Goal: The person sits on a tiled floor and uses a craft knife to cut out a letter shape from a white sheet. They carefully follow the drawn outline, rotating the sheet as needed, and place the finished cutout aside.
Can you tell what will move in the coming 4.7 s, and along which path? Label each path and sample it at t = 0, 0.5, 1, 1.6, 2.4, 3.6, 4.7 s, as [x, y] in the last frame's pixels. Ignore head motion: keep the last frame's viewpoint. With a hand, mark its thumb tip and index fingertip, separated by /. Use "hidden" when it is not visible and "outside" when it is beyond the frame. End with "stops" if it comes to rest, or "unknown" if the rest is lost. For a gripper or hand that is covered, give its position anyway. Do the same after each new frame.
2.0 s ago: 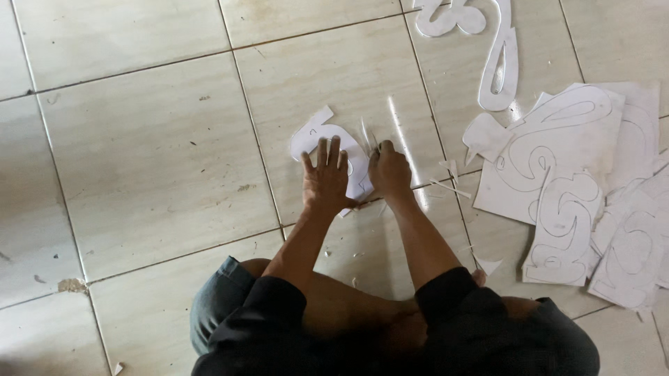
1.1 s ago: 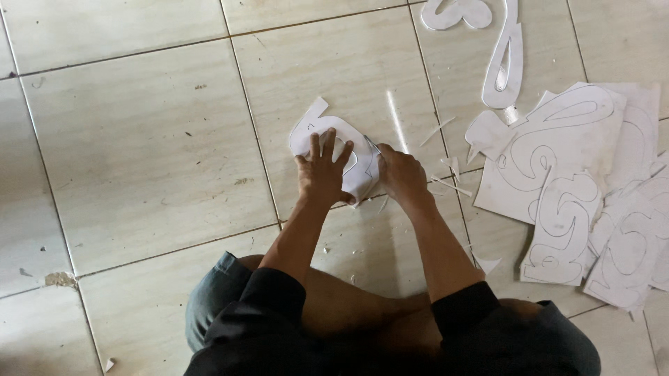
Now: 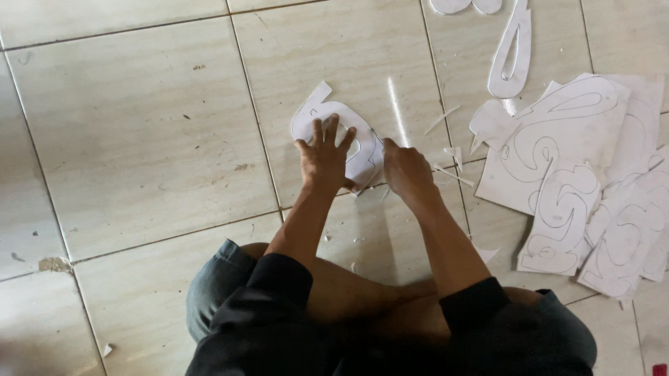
craft knife: [378, 138] [380, 144] [383, 154] [383, 153] [382, 162] [384, 173] [386, 139]
left hand: [355, 192]/[353, 133] [356, 192]/[353, 134] [356, 192]/[354, 134] [366, 194]/[353, 136] [371, 195]/[352, 139] stops
right hand: [393, 158]/[387, 150] [389, 166]/[389, 151] [390, 174]/[388, 163] [388, 171]/[387, 163] [387, 175]/[384, 176] [389, 182]/[385, 186] [399, 150]/[391, 151]

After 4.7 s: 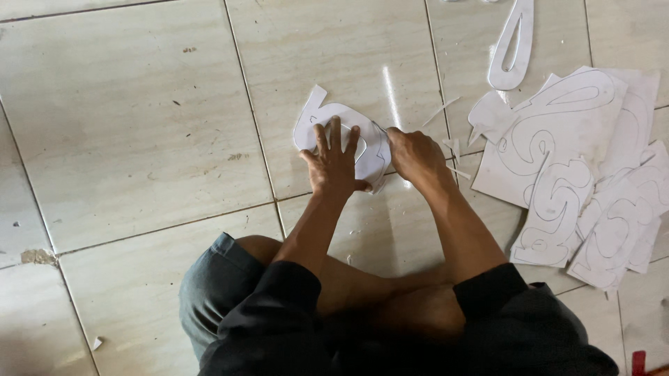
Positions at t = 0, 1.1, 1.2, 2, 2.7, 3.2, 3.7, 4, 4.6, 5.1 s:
white letter cutout: [343, 131] [340, 131] [341, 131] [342, 131] [348, 123] [348, 95] [349, 88] stops
craft knife: [384, 131] [386, 143] [388, 142] [382, 159] [381, 169] [389, 157] [360, 145] [359, 143] [355, 143] [358, 151]
left hand: [369, 190]/[356, 131] [360, 176]/[358, 131] [363, 182]/[357, 132] [367, 188]/[355, 131] [352, 185]/[357, 127] [353, 173]/[347, 130] [332, 155]/[340, 131] stops
right hand: [396, 142]/[388, 142] [396, 166]/[395, 163] [399, 165]/[398, 161] [386, 169]/[384, 173] [387, 179]/[385, 178] [391, 170]/[387, 160] [365, 156]/[364, 146] [363, 159]/[364, 148] [367, 165]/[366, 149] [370, 177]/[368, 161]

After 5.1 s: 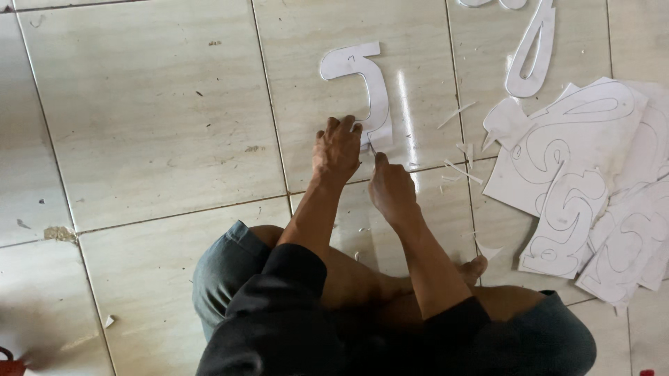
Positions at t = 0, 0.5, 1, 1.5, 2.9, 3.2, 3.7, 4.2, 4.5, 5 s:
white letter cutout: [370, 90] [369, 88] [368, 88] [370, 88] [371, 84] [378, 94] [370, 106] [380, 106] [359, 96] [338, 111]
craft knife: [373, 151] [376, 148] [372, 142] [373, 149] [374, 139] [391, 171] [408, 156] [433, 137] [472, 143] [427, 139]
angular white offcut: hidden hidden hidden hidden hidden hidden hidden [392, 169] [444, 127] [455, 136]
left hand: [347, 149]/[357, 132] [348, 146]/[358, 130] [349, 145]/[358, 130] [350, 147]/[357, 131] [352, 143]/[358, 128] [346, 148]/[360, 132] [366, 157]/[367, 134] [394, 151]/[396, 142] [380, 144]/[380, 129] [348, 145]/[351, 132]
right hand: [384, 177]/[383, 161] [379, 166]/[381, 154] [379, 160]/[380, 149] [384, 172]/[383, 157] [381, 159]/[381, 153] [395, 182]/[393, 180] [388, 159]/[399, 150] [421, 140]/[420, 150] [450, 137]/[458, 134] [421, 148]/[420, 138]

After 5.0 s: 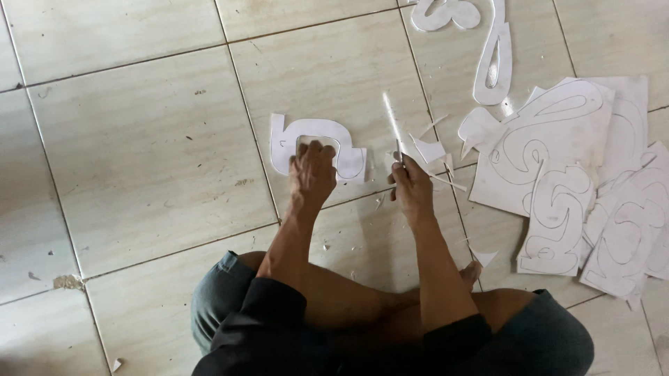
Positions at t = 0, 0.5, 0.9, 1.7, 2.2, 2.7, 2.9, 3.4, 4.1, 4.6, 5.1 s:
craft knife: [400, 156] [367, 148] [368, 145] [370, 147] [371, 151] [372, 156] [373, 159] [374, 168] [369, 144] [366, 141] [373, 148]
left hand: [330, 169]/[331, 157] [361, 180]/[354, 142] [352, 180]/[353, 144] [357, 176]/[354, 141] stops
right hand: [396, 164]/[395, 155] [369, 162]/[366, 148] [375, 161]/[370, 148] [382, 163]/[379, 158] [382, 171]/[380, 163] [382, 177]/[380, 168] [381, 178]/[379, 166] [384, 189]/[382, 176] [378, 160]/[374, 150] [376, 160]/[375, 155] [384, 168]/[380, 162]

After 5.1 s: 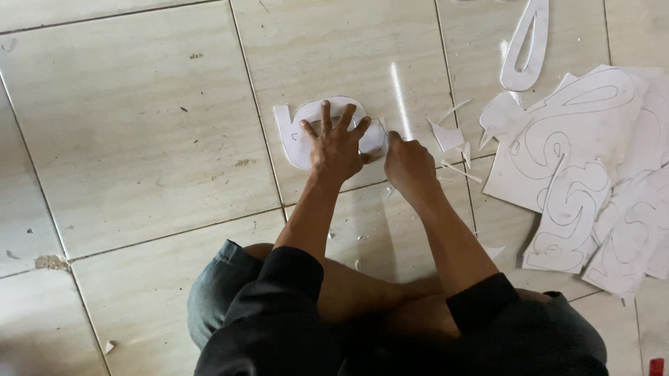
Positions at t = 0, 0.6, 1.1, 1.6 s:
white letter cutout: [326, 125] [319, 140] stops
craft knife: [388, 132] [415, 140] [377, 132] [380, 133]
left hand: [371, 160]/[367, 122] [362, 158]/[351, 126] [358, 158]/[356, 126] [353, 151]/[355, 127]
right hand: [398, 155]/[394, 147] [414, 156]/[415, 134] [385, 152]/[383, 137] [391, 152]/[386, 140]

